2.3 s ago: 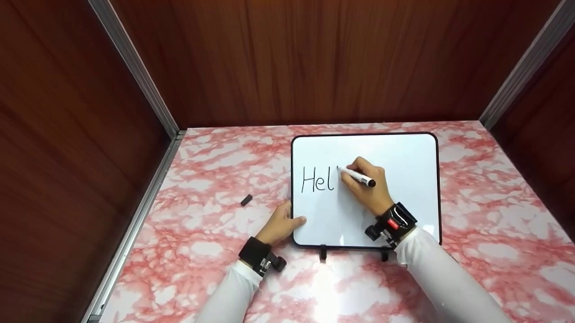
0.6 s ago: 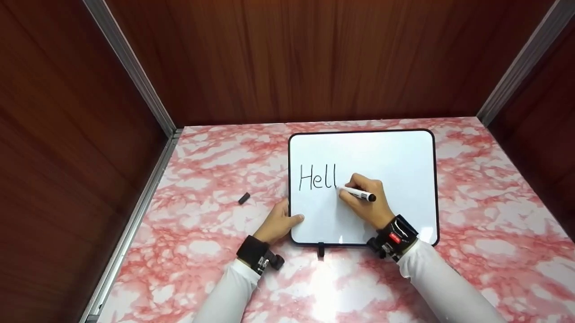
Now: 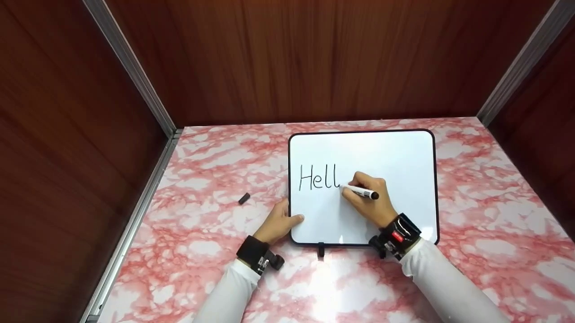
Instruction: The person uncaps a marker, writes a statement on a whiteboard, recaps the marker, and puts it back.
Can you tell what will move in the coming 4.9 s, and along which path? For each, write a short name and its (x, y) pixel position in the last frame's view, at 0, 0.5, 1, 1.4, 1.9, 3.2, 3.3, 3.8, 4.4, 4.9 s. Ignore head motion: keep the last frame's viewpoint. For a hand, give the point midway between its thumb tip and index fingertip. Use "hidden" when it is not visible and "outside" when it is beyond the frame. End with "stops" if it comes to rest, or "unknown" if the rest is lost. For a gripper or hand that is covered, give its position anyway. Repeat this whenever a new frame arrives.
white marker with black end: (360, 191) (364, 189) (364, 185) (363, 188) (367, 193) (367, 182) (366, 181) (364, 186) (381, 182) (385, 182)
right hand: (354, 187) (355, 183) (357, 178) (356, 182) (359, 187) (361, 176) (359, 176) (357, 180) (371, 176) (377, 176)

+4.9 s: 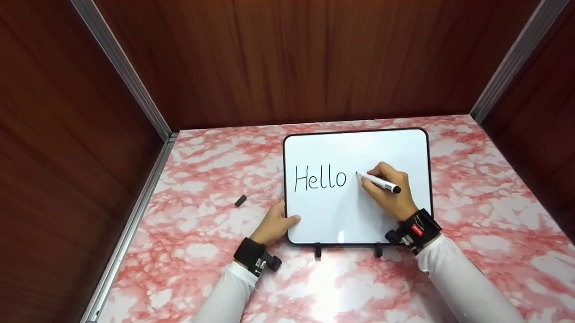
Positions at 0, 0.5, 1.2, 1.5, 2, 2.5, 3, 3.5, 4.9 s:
white marker with black end: (379, 181) (377, 182) (377, 190) (378, 192) (379, 188) (383, 181) (384, 186) (385, 192) (390, 181)

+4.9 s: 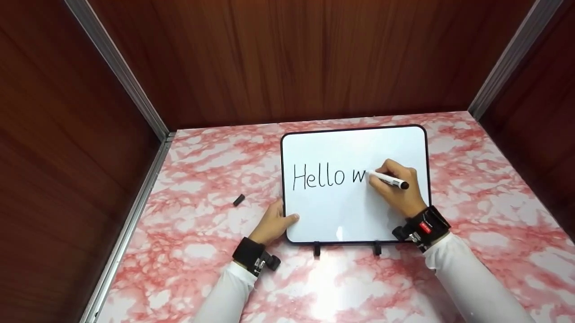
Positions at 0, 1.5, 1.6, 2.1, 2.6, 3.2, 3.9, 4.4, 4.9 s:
white marker with black end: (388, 179) (392, 189) (393, 189) (397, 183) (391, 180) (395, 182) (400, 180) (400, 183) (400, 188)
right hand: (379, 174) (384, 184) (385, 183) (388, 177) (384, 174) (385, 175) (391, 173) (391, 176) (391, 183)

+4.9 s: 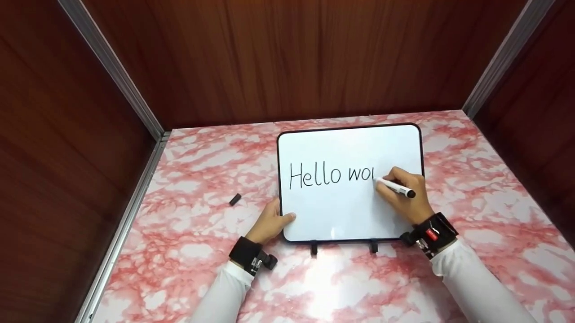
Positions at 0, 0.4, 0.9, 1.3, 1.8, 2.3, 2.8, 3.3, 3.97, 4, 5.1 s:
white marker with black end: (395, 187) (396, 187) (397, 180) (400, 180) (404, 176) (404, 169) (403, 171) (402, 178) (404, 187) (404, 187) (413, 182)
right hand: (387, 181) (388, 181) (388, 174) (392, 173) (395, 169) (396, 162) (395, 165) (395, 172) (396, 181) (396, 182) (404, 176)

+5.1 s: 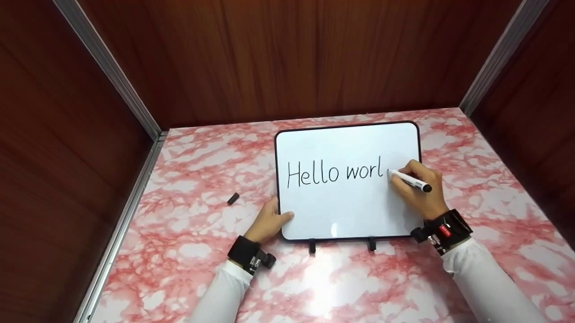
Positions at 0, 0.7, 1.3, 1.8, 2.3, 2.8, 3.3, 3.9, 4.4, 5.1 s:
white marker with black end: (411, 179) (413, 178) (408, 176) (407, 180) (410, 184) (413, 182) (415, 171) (412, 168) (412, 172) (412, 180)
right hand: (402, 174) (405, 170) (401, 168) (398, 173) (401, 178) (405, 176) (406, 163) (405, 161) (404, 165) (404, 174)

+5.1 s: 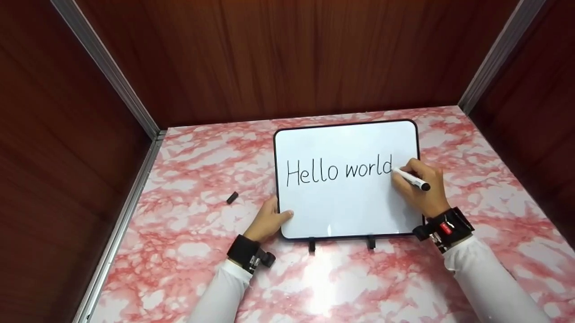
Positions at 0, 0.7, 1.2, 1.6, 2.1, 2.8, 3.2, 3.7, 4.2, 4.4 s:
white marker with black end: (411, 178) (412, 183) (417, 180) (425, 168) (424, 166) (423, 172) (423, 177) stops
right hand: (403, 172) (404, 177) (408, 173) (417, 161) (416, 158) (415, 165) (416, 170) stops

